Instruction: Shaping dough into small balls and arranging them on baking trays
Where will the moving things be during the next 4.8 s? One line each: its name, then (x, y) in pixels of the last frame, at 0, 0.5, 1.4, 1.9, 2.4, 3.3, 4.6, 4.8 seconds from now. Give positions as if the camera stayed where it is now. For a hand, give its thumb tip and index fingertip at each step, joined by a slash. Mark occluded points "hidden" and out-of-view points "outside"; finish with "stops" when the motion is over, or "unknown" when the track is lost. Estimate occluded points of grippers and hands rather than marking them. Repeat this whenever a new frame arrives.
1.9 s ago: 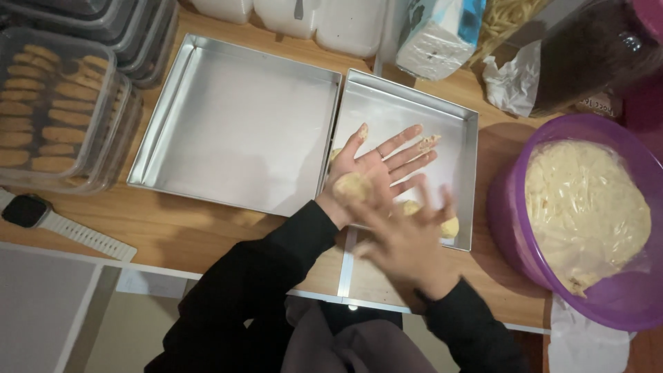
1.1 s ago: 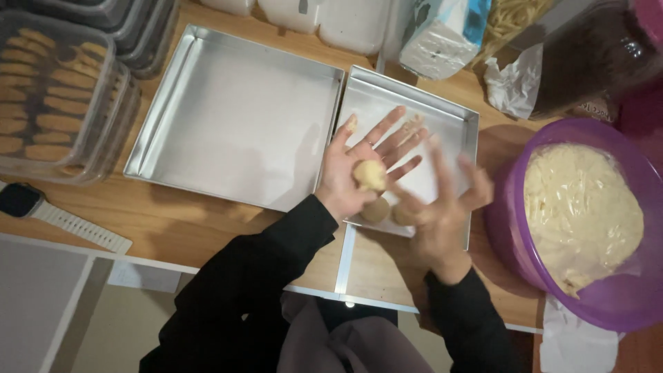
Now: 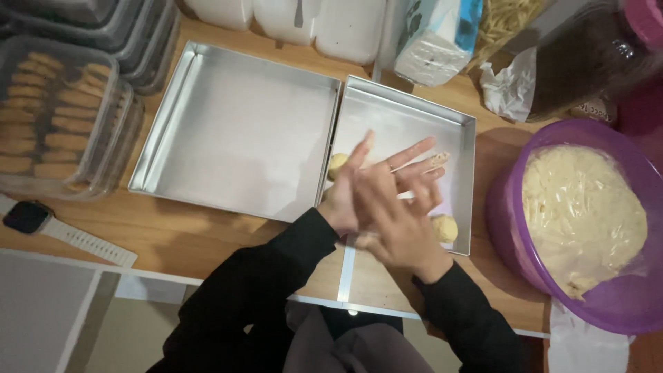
small yellow dough ball: (384, 184) (383, 193) (373, 183) (377, 172) (382, 175) (389, 172) (363, 188) hidden
left hand: (366, 133)/(430, 139) (367, 133)/(419, 137) (359, 121)/(409, 123) (361, 123)/(404, 122) (359, 129)/(414, 126) (347, 118)/(402, 109) (346, 117)/(406, 114) (364, 145)/(397, 128)
right hand: (358, 240)/(367, 213) (429, 206)/(403, 199) (388, 208)/(376, 158) (392, 216)/(394, 164) (394, 210)/(381, 164) (440, 212)/(398, 165) (416, 200)/(393, 154) (359, 197)/(367, 159)

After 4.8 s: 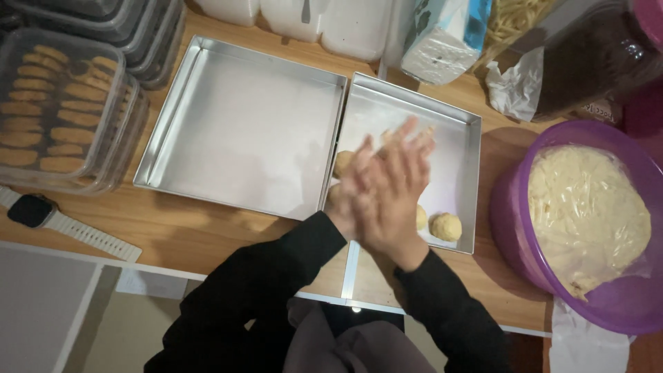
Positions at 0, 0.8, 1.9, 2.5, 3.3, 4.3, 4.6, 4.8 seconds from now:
small yellow dough ball: hidden hidden (443, 227) (447, 241) (453, 260) (449, 264) (448, 265) (484, 279)
left hand: (369, 142)/(402, 125) (496, 238)/(514, 152) (480, 259)/(496, 172) (483, 317)/(520, 231) (455, 255)/(475, 134) (528, 350)/(567, 254) (474, 264)/(493, 134) (501, 336)/(510, 253)
right hand: (363, 193)/(373, 156) (461, 179)/(443, 140) (536, 211)/(481, 150) (546, 252)/(539, 180) (506, 211)/(457, 166) (565, 248)/(535, 186) (507, 216)/(467, 170) (540, 234)/(521, 176)

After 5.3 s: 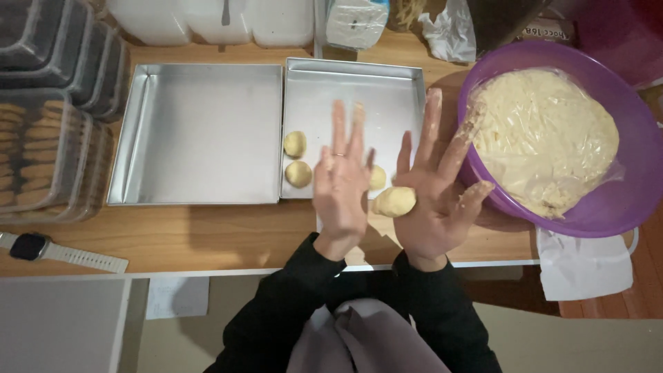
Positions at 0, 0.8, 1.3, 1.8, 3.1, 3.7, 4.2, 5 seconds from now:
small yellow dough ball: (395, 201) (367, 193) (372, 203) hidden hidden hidden hidden hidden
left hand: (322, 143)/(338, 101) (345, 136)/(389, 119) (343, 145)/(384, 129) (460, 256)/(489, 191) (450, 217)/(461, 142) (442, 237)/(467, 198) (453, 276)/(488, 224) (458, 222)/(463, 143)
right hand: (483, 185)/(466, 121) (494, 171)/(459, 74) (445, 145)/(423, 93) (344, 183)/(320, 132) (469, 156)/(432, 111) (477, 154)/(439, 108) (481, 171)/(440, 104) (446, 165)/(416, 129)

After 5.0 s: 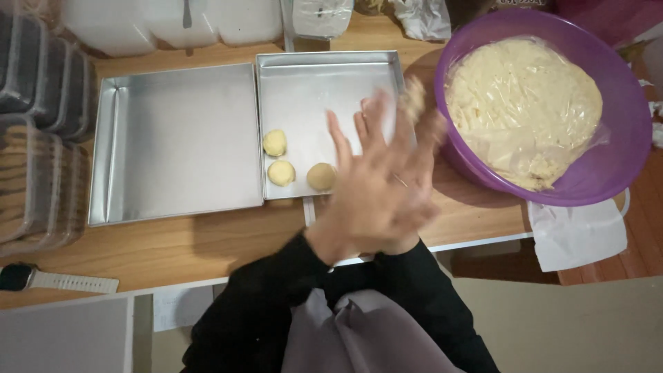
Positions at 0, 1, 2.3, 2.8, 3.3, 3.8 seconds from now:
left hand: (438, 202)/(435, 121) (480, 253)/(517, 184) (308, 149)/(330, 106) (329, 150)/(361, 126) (400, 200)/(369, 146) (349, 237)/(326, 146)
right hand: (427, 146)/(392, 112) (410, 125)/(379, 86) (435, 168)/(401, 118) (397, 246)/(344, 187) (405, 100)/(394, 94) (445, 160)/(414, 101)

